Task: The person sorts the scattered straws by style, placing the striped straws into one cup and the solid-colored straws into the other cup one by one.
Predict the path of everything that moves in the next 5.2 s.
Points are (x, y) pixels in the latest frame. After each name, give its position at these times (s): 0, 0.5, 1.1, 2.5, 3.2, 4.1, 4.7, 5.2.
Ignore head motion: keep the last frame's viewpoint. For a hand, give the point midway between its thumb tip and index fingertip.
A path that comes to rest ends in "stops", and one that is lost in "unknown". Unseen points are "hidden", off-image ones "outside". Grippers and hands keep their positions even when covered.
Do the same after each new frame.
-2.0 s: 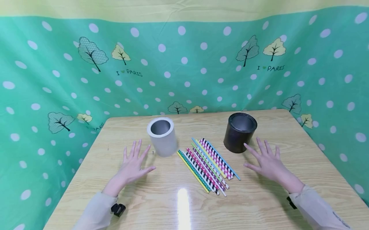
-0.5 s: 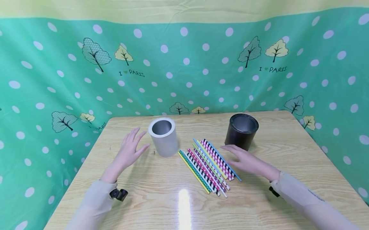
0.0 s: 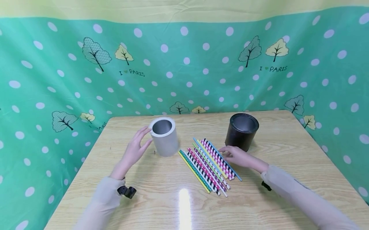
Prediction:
solid blue straw: (225, 161) (225, 161) (225, 162) (218, 150) (206, 138) (195, 121) (189, 114) (181, 111)
right hand: (220, 156) (219, 158) (219, 159) (213, 145) (202, 135) (192, 121) (185, 113) (177, 111)

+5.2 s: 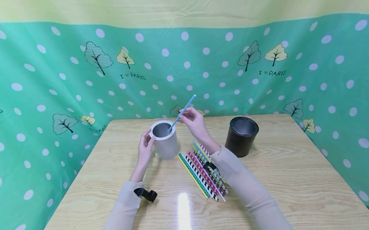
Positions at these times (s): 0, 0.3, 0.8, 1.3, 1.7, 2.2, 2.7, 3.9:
solid blue straw: (182, 114) (174, 126) (171, 131) stops
right hand: (178, 114) (174, 117) (184, 127) (190, 138) (193, 144) (198, 152) (200, 155) (202, 159)

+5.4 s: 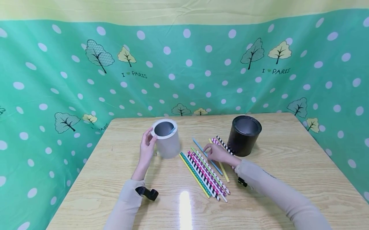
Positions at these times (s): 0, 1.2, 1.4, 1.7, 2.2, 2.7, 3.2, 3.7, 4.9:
solid blue straw: (208, 157) (202, 140) (201, 137) (200, 132) (196, 125) (191, 118) (187, 111) (184, 112) (171, 133)
right hand: (204, 156) (200, 140) (199, 137) (198, 133) (194, 128) (187, 122) (182, 115) (179, 115) (181, 124)

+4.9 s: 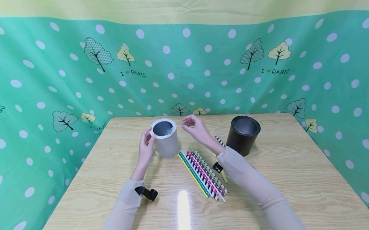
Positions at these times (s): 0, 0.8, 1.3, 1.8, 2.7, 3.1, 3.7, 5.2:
right hand: (180, 124) (188, 140) (193, 150) (196, 158) (199, 163) (201, 165) (200, 166) (199, 162)

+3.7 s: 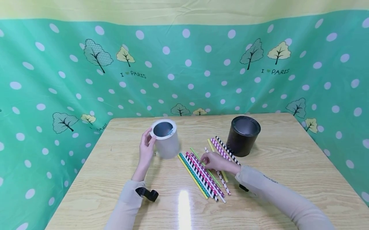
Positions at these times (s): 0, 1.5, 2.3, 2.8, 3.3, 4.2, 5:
solid green straw: (206, 167) (205, 165) (201, 158) (198, 150) (194, 135) (186, 119) (181, 109)
right hand: (200, 166) (200, 163) (199, 156) (196, 149) (192, 135) (183, 120) (177, 110)

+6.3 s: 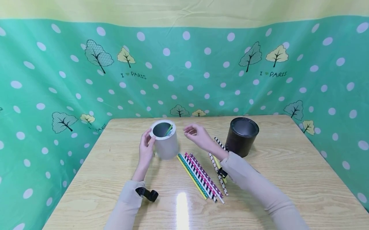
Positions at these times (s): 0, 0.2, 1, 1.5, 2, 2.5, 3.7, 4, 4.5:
right hand: (182, 132) (183, 137) (188, 154) (191, 160) (193, 164) (193, 166) (198, 172) stops

